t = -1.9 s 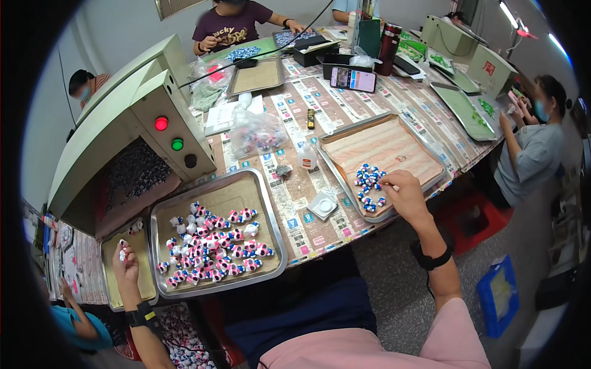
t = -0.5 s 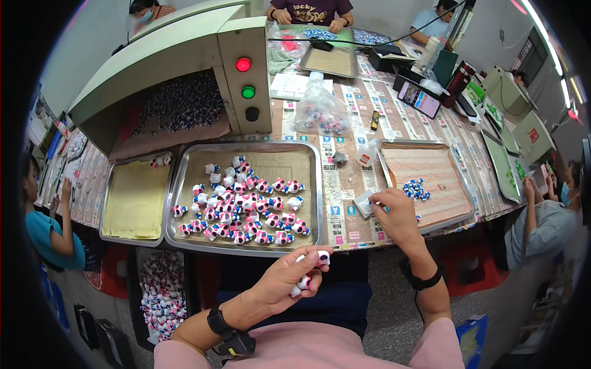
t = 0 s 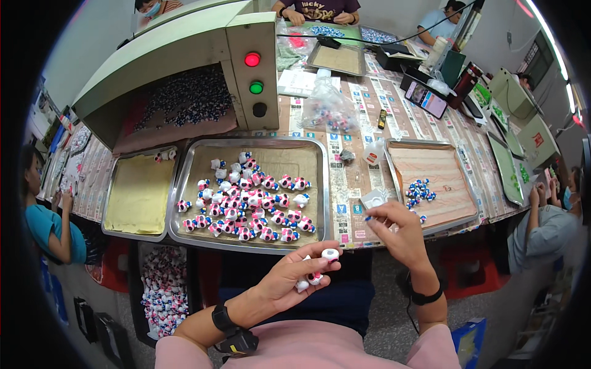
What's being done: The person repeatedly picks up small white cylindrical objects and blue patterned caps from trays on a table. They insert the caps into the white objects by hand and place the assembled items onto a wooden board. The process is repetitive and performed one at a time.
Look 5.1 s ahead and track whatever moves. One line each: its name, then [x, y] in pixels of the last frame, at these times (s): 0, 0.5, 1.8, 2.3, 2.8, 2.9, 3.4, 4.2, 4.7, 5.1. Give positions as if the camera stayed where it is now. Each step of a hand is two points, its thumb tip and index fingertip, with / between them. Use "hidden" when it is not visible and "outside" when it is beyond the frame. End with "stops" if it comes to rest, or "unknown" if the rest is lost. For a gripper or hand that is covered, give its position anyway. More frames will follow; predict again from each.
white and pink toy head: [307, 261] [310, 265] [240, 225] [306, 247] [314, 254] [317, 254] [328, 252] [334, 261] [276, 220] hidden
white and pink toy head: [315, 278] hidden [244, 239] [303, 261] [303, 271] [306, 267] [309, 266] [314, 263] [257, 226] [278, 233]
white and pink toy head: [302, 285] hidden [233, 248] [288, 271] [291, 281] [291, 280] [301, 281] [306, 286] [299, 280] [293, 274]
blue patterned cap: [368, 219] [347, 260] hidden hidden hidden hidden hidden hidden hidden hidden
blue patterned cap: hidden hidden [424, 212] [395, 217] [380, 201] [379, 200] [371, 216] [343, 261] [288, 222] hidden
left hand: [324, 257]/[335, 246] [335, 268]/[340, 255] [240, 207]/[254, 199] [302, 231]/[312, 235] [308, 249]/[322, 240] [310, 250]/[324, 241] [321, 255]/[333, 242] [332, 264]/[340, 252] [278, 227]/[280, 215] [236, 196]/[235, 185]
right hand: [373, 224]/[370, 214] [351, 263]/[347, 250] [424, 219]/[423, 210] [397, 222]/[395, 213] [384, 205]/[382, 198] [383, 203]/[379, 197] [376, 220]/[374, 212] [347, 266]/[345, 253] [412, 213]/[411, 204] [416, 203]/[417, 198]

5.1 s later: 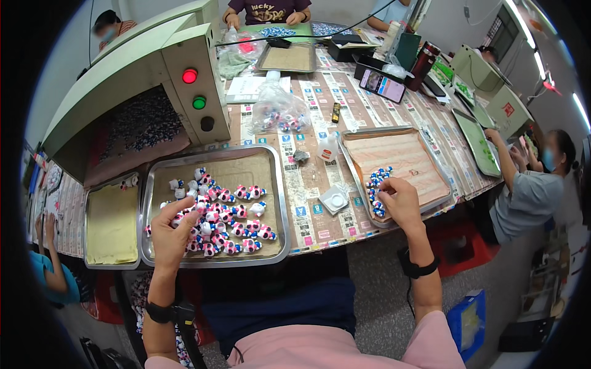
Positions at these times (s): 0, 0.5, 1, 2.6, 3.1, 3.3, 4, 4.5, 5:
white and pink toy head: [237, 246] [265, 250] [283, 265] [297, 268] [186, 213] hidden hidden hidden hidden
white and pink toy head: [260, 285] [251, 279] [262, 291] hidden hidden [194, 249] [286, 261] [289, 267] [294, 265]
blue patterned cap: hidden [369, 215] [349, 199] [305, 267] hidden hidden hidden hidden hidden
blue patterned cap: hidden hidden hidden hidden hidden hidden [354, 217] [341, 198] [335, 211]
left hand: [196, 215]/[193, 203] [264, 246]/[280, 234] [277, 263]/[290, 251] [293, 273]/[298, 259] [195, 211]/[189, 200] [194, 220]/[198, 208] [280, 258]/[293, 248] [276, 262]/[293, 253] [289, 266]/[298, 252]
right hand: [382, 193]/[382, 188] [371, 217]/[367, 209] [352, 200]/[349, 193] [310, 273]/[306, 260] [381, 182]/[378, 175] [377, 185]/[375, 179] [358, 221]/[352, 209] [344, 200]/[341, 192] [340, 214]/[338, 206]

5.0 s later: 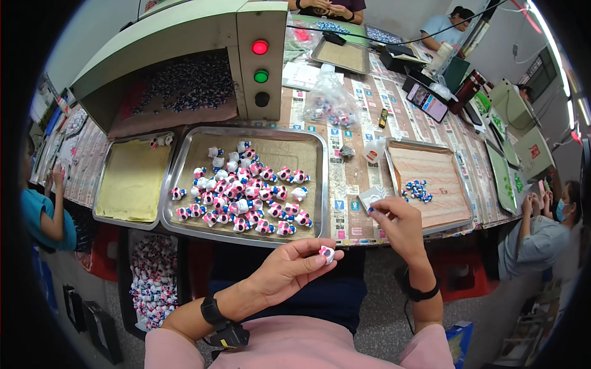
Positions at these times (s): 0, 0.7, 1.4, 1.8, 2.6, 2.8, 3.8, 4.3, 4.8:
white and pink toy head: [327, 255] [333, 261] [227, 190] hidden hidden hidden hidden hidden hidden
white and pink toy head: hidden hidden hidden hidden [147, 146] [153, 148] [331, 254] [333, 254] [338, 257]
white and pink toy head: hidden hidden hidden hidden [144, 157] [148, 173] [236, 236] [303, 271] hidden
blue patterned cap: [370, 210] [343, 261] hidden hidden hidden hidden hidden hidden hidden
blue patterned cap: hidden hidden hidden hidden [415, 197] [421, 197] [376, 198] [375, 201] [353, 259]
left hand: [323, 255]/[333, 243] [329, 267]/[334, 252] [239, 189]/[237, 176] [163, 148]/[161, 133] [145, 135]/[153, 134] [147, 147]/[160, 141] [324, 256]/[334, 246] [328, 255]/[336, 243] [332, 258]/[339, 248]
right hand: [375, 214]/[374, 207] [345, 268]/[346, 256] [370, 245]/[371, 235] [398, 237]/[397, 229] [412, 202]/[414, 193] [417, 201]/[419, 193] [379, 201]/[377, 196] [380, 204]/[378, 199] [358, 265]/[358, 252]

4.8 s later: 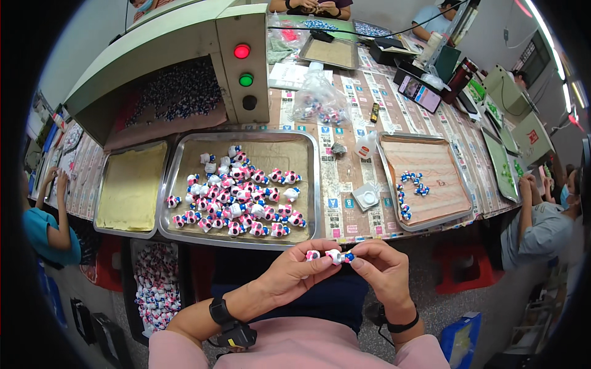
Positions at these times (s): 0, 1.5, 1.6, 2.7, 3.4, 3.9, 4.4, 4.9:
white and pink toy head: [313, 256] hidden hidden [318, 249] [333, 244] [334, 248] [309, 236] hidden
blue patterned cap: hidden [419, 190] [420, 190] [376, 194] [364, 212] [342, 249] [320, 238] hidden
left hand: [328, 257]/[335, 247] [238, 193]/[244, 178] [238, 195]/[245, 179] [314, 250]/[328, 240] [325, 245]/[335, 235] [329, 252]/[336, 240] [307, 239]/[309, 227] [232, 190]/[235, 178]
right hand: [353, 264]/[353, 250] [418, 194]/[417, 185] [418, 193]/[418, 185] [381, 196]/[378, 190] [369, 216]/[368, 208] [347, 253]/[346, 240] [365, 236]/[362, 223] [399, 188]/[398, 181]

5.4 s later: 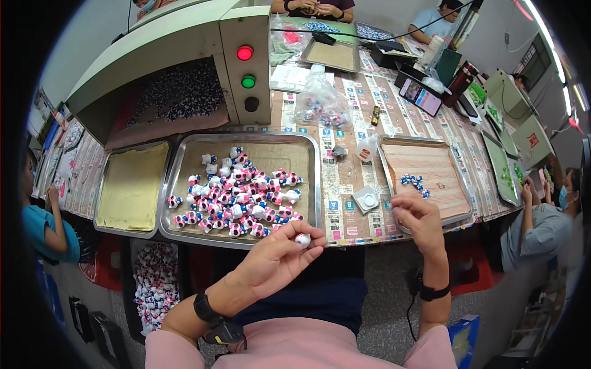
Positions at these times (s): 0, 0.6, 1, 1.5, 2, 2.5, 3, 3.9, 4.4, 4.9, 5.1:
white and pink toy head: [303, 241] [314, 252] [320, 254] [331, 249] [334, 255] [339, 257] [338, 263] hidden hidden hidden hidden
blue patterned cap: [393, 207] [375, 196] [373, 200] [356, 236] [342, 255] [349, 254] [348, 260] hidden hidden hidden hidden
left hand: [304, 242]/[312, 228] [308, 252]/[321, 238] [315, 256]/[322, 244] [327, 253]/[331, 241] [329, 261]/[331, 248] [336, 262]/[335, 251] [339, 271]/[341, 254] [295, 207]/[298, 200] [263, 311]/[272, 291] [235, 324]/[243, 315] [227, 328]/[231, 320]
right hand: [397, 210]/[394, 204] [379, 199]/[376, 193] [379, 201]/[376, 198] [365, 239]/[362, 230] [349, 260]/[346, 250] [355, 258]/[351, 248] [354, 263]/[349, 253] [354, 306]/[350, 299] [365, 301]/[363, 293] [343, 328]/[335, 320] [340, 337]/[334, 330]

